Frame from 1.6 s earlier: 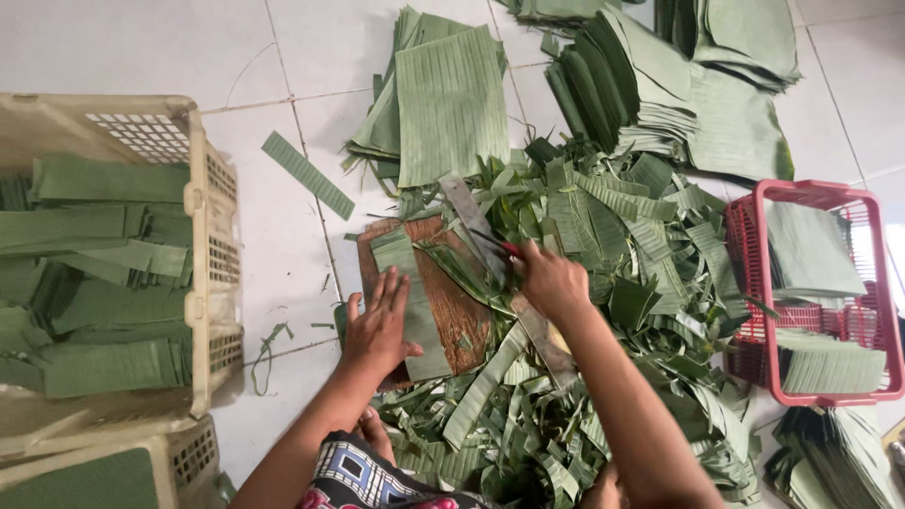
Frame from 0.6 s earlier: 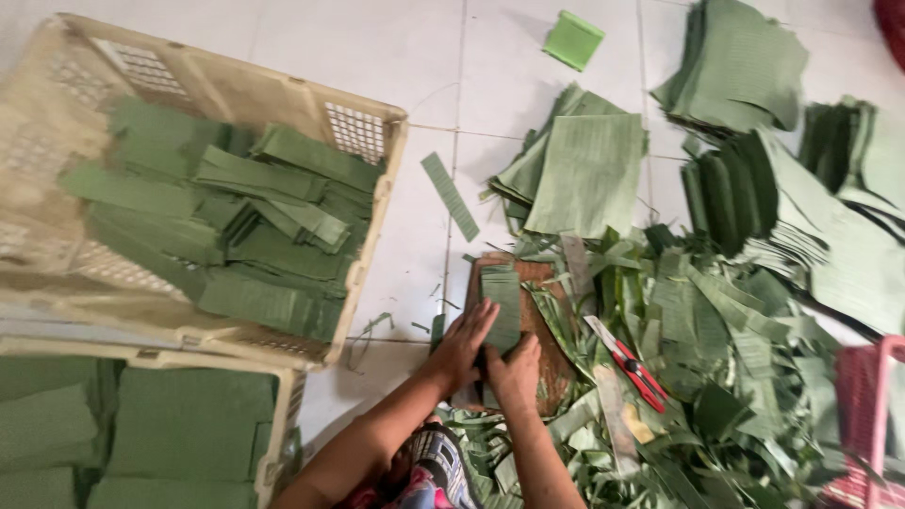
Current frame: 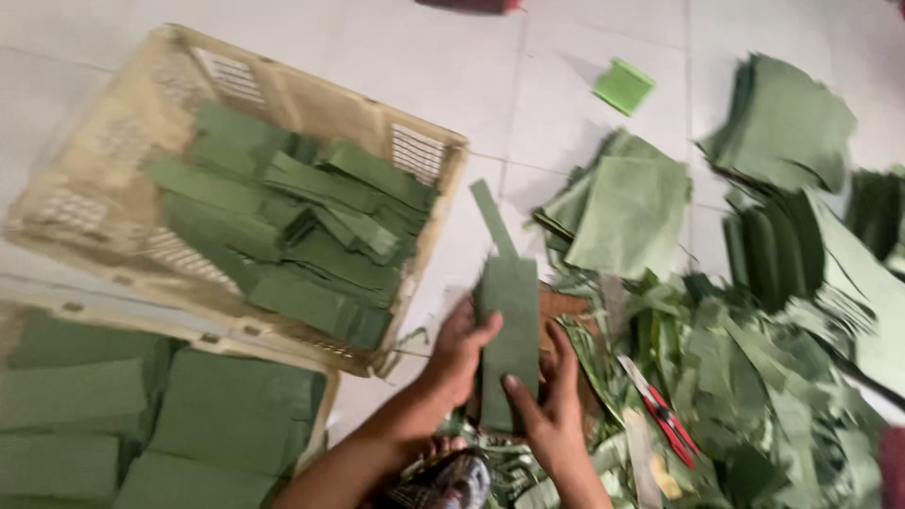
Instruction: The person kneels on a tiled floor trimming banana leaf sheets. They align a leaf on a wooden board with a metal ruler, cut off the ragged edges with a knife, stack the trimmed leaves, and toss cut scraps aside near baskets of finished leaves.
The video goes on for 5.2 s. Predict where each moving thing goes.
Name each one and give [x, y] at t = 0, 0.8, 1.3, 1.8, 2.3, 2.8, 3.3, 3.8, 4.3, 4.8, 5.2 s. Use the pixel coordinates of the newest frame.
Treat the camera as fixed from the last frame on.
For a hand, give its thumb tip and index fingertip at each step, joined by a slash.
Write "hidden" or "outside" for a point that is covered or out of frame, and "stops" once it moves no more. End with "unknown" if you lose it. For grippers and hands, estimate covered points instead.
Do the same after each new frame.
stack of broad banana leaf sheets: [870, 318] [870, 318] [870, 318] [870, 318] [866, 348] [866, 350] outside [649, 453] [510, 388] [509, 364] [509, 364]
stack of rectangular banana leaf sheets: [622, 209] [622, 209] [622, 209] [622, 209] [622, 209] [622, 209] [622, 209] [622, 209] [622, 209] [604, 212] [604, 215]
left hand: [484, 319]/[489, 301] [414, 348]/[389, 335] [505, 266]/[506, 206] [618, 348]/[619, 305] [611, 374]/[594, 317] [604, 380]/[587, 323] [662, 367]/[631, 320] [490, 285]/[501, 323] [457, 373]/[438, 350] [522, 224]/[510, 199] [522, 226]/[510, 203]
right hand: [513, 384]/[550, 334] [511, 433]/[540, 404] [640, 414]/[648, 401] [813, 377]/[801, 385] [814, 373]/[786, 359] [800, 360]/[800, 367] outside [641, 403]/[606, 392] [541, 297]/[531, 275] [609, 260]/[626, 260] [615, 254]/[638, 254]

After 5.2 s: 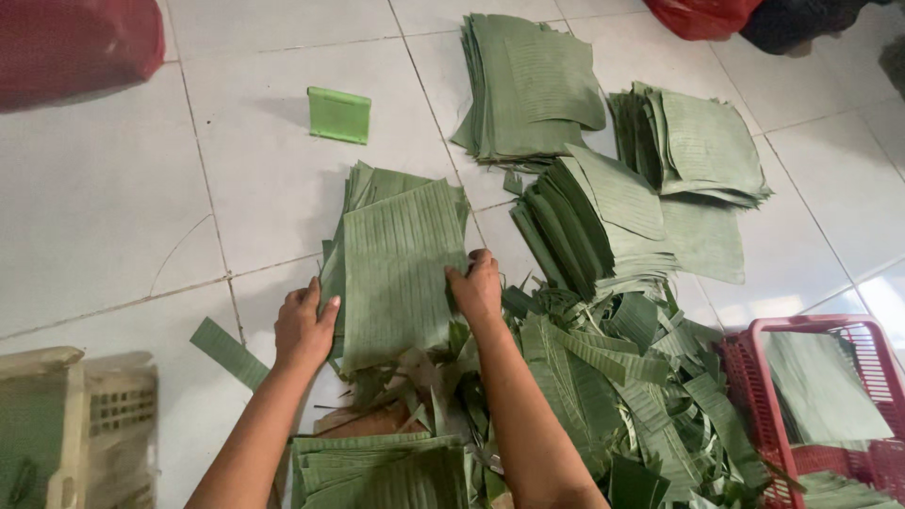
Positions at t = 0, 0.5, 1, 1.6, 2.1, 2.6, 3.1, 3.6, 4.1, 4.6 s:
stack of broad banana leaf sheets: [382, 475] [382, 475] [382, 475] [382, 475] [382, 475] [382, 475] outside outside outside outside
stack of rectangular banana leaf sheets: [399, 269] [393, 268] [397, 266] [446, 357] outside outside outside outside outside outside
left hand: [337, 297]/[314, 274] [340, 307]/[322, 287] [347, 314]/[325, 282] [391, 335]/[399, 308] [540, 503]/[573, 470] outside outside/[313, 486] outside/[320, 496] outside outside/[351, 485]
right hand: [451, 269]/[473, 255] [437, 265]/[469, 261] [430, 257]/[440, 243] [505, 317]/[498, 271] outside/[636, 473] [489, 502]/[507, 454] [436, 498]/[476, 458] [415, 507]/[469, 463] outside/[459, 490] outside/[460, 492]

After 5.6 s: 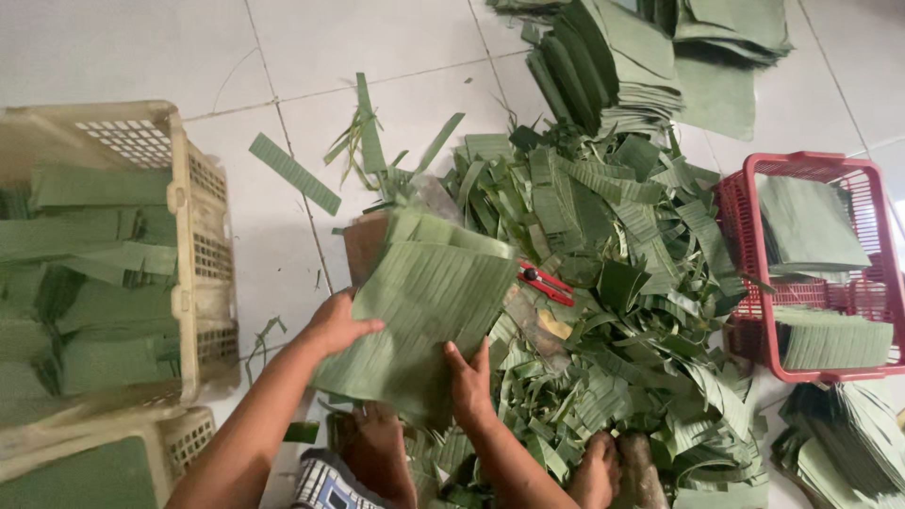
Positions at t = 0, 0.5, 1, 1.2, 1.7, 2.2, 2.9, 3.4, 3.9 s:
metal ruler: [526, 318] hidden hidden hidden hidden hidden [562, 262] [641, 273] [641, 273]
stack of broad banana leaf sheets: [419, 314] [431, 289] [430, 288] [431, 289] [421, 290] [436, 282] [429, 283] [408, 296] [406, 292]
stack of rectangular banana leaf sheets: [419, 320] [437, 297] [438, 293] [439, 294] [427, 294] [452, 277] [447, 278] [410, 295] [404, 294]
left hand: [384, 326]/[375, 296] [351, 257]/[316, 234] [369, 317]/[342, 299] [375, 322]/[349, 299] [357, 311]/[353, 301] [381, 295]/[364, 288] [378, 300]/[367, 295] [352, 311]/[343, 303] [348, 312]/[339, 303]
right hand: [451, 347]/[469, 325] [446, 341]/[451, 333] [448, 342]/[440, 332] [444, 346]/[452, 338] [476, 336]/[467, 343] [554, 330]/[565, 325] [612, 341]/[641, 325] [548, 286]/[556, 260] [572, 271]/[590, 249]

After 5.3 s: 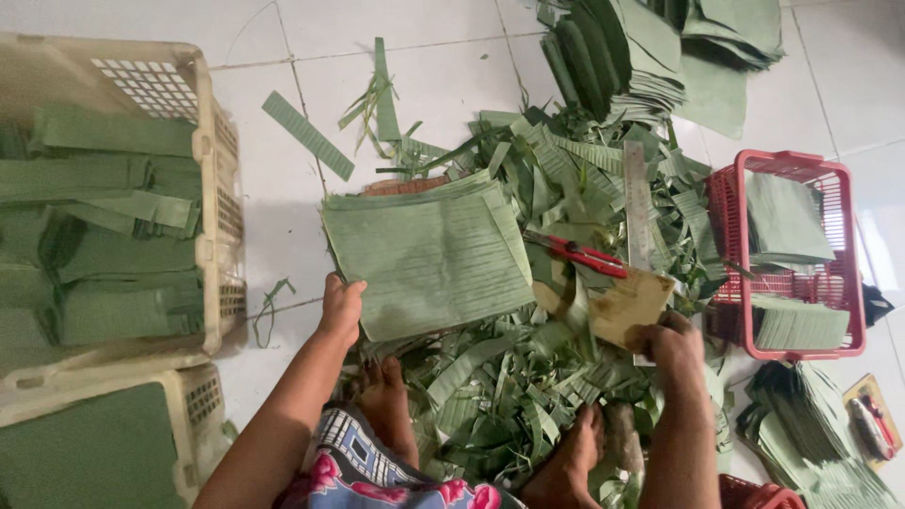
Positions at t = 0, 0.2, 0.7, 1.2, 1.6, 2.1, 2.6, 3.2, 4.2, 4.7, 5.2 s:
red utility knife: [580, 254] [580, 254] [580, 254] [580, 254] [580, 254] [580, 254] [580, 254] [580, 254] [580, 254] [580, 254] [546, 252]
yellow printed template card: [629, 308] [629, 352] [587, 381] [587, 381] [587, 381] [587, 381] [596, 381] [453, 332] [417, 262] stops
stack of broad banana leaf sheets: [427, 259] [425, 257] [415, 262] [396, 263] [386, 265] [386, 266] [411, 263] [424, 248] [430, 259] [426, 255] [423, 254]
stack of rectangular banana leaf sheets: [427, 260] [425, 259] [415, 264] [391, 262] [374, 268] [386, 269] [411, 266] [424, 248] [430, 259] [426, 255] [423, 254]
left hand: [367, 277]/[358, 266] [367, 277]/[356, 270] [356, 282]/[347, 271] [335, 290]/[331, 278] [327, 292]/[323, 278] [333, 291]/[326, 278] [351, 291]/[342, 278] [360, 285]/[359, 279] [359, 279]/[355, 273] [398, 296]/[375, 241] [409, 311]/[397, 245]
right hand: [642, 334]/[646, 330] [694, 357]/[688, 339] [602, 306]/[618, 287] [449, 306]/[468, 290] [448, 314]/[473, 266] [469, 286]/[496, 253] [572, 374]/[556, 349] [473, 312]/[479, 300] [436, 252]/[456, 251] [426, 252]/[446, 252] [564, 239]/[574, 226]

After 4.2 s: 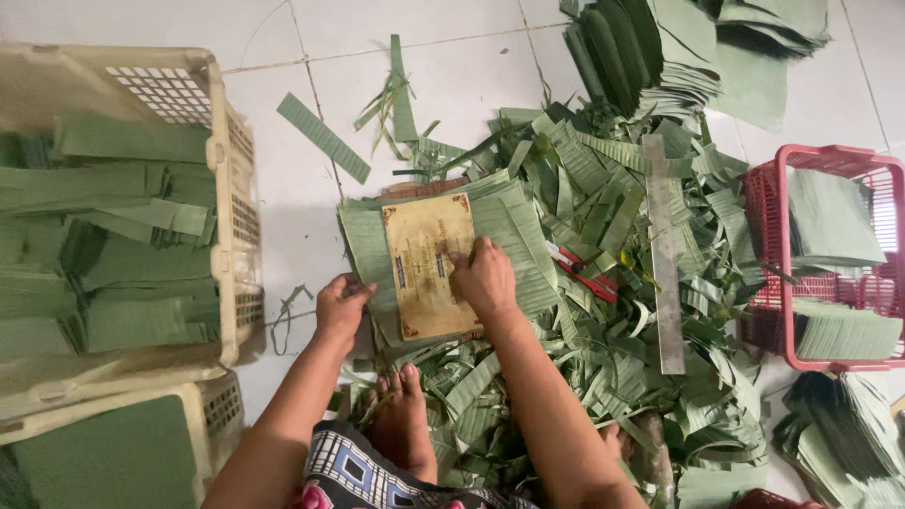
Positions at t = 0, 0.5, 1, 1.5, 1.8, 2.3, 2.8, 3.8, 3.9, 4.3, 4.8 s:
red utility knife: [581, 271] [581, 271] [567, 259] [638, 261] [501, 269] [532, 252] [539, 287] [472, 255] [473, 257] [477, 256] [577, 241]
yellow printed template card: [434, 266] [429, 266] [431, 265] [432, 266] [430, 265] [430, 266] [425, 268] [425, 265] [424, 266] [424, 266] [506, 243]
stack of broad banana leaf sheets: [448, 262] [444, 258] [440, 257] [446, 261] [442, 258] [437, 257] [433, 257] [436, 257] [436, 257] [436, 257] [418, 268]
stack of rectangular banana leaf sheets: [448, 262] [444, 258] [440, 257] [446, 261] [442, 258] [437, 257] [433, 257] [436, 257] [436, 257] [436, 257] [418, 268]
thin banana leaf scrap: hidden hidden hidden [605, 251] [467, 292] [449, 303] hidden hidden hidden hidden hidden
left hand: [376, 282]/[372, 276] [415, 300]/[392, 244] [427, 315]/[414, 248] [398, 274]/[414, 250] [419, 316]/[414, 250] [413, 315]/[415, 244] [418, 319]/[414, 243] [419, 320]/[417, 244] [420, 320]/[417, 244] [419, 318]/[411, 241] [385, 288]/[331, 246]
right hand: [454, 254]/[474, 254] [444, 254]/[464, 254] [587, 240]/[598, 227] [597, 263]/[624, 261] [474, 284]/[491, 270] [490, 255]/[509, 256] [534, 301]/[538, 286] [446, 282]/[465, 247] [447, 281]/[465, 246] [442, 280]/[471, 257] [528, 256]/[540, 251]

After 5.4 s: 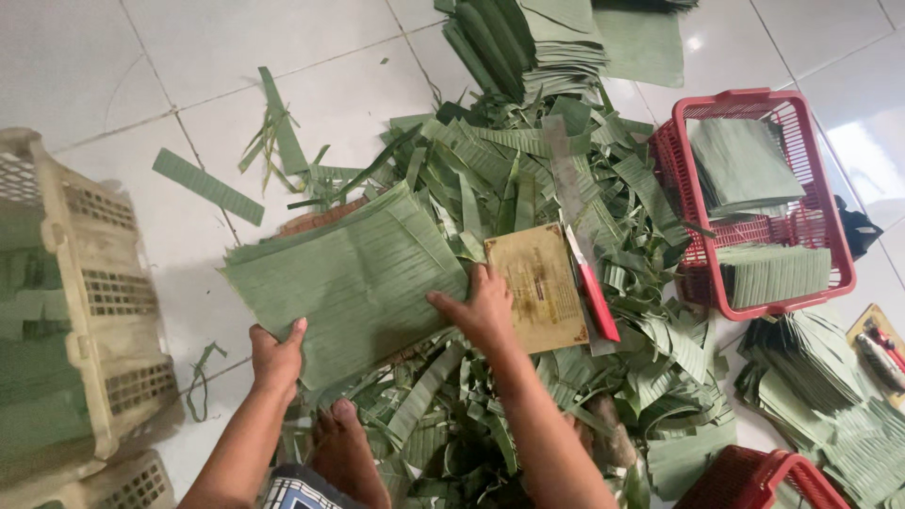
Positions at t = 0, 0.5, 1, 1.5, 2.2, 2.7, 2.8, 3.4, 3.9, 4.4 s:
stack of rectangular banana leaf sheets: [348, 290] [333, 296] [307, 302] [296, 320] [282, 338] [291, 311] [318, 306] [558, 269] [562, 270] [631, 226]
single small banana leaf sheet: hidden hidden hidden hidden hidden hidden hidden hidden [251, 161] [212, 143]
left hand: [303, 317]/[278, 315] [294, 323]/[268, 322] [293, 326]/[267, 323] [277, 318]/[288, 306] [290, 314]/[293, 304] [296, 322]/[279, 315] [294, 323]/[251, 308] [352, 296]/[333, 259] [210, 190]/[198, 183] [306, 256]/[308, 240]
right hand: [441, 293]/[474, 268] [415, 316]/[427, 285] [383, 351]/[385, 320] [347, 410]/[338, 359] [335, 430]/[315, 389] [379, 378]/[370, 327] [416, 339]/[405, 303] [619, 299]/[620, 283] [622, 299]/[624, 283] [709, 280]/[715, 256]

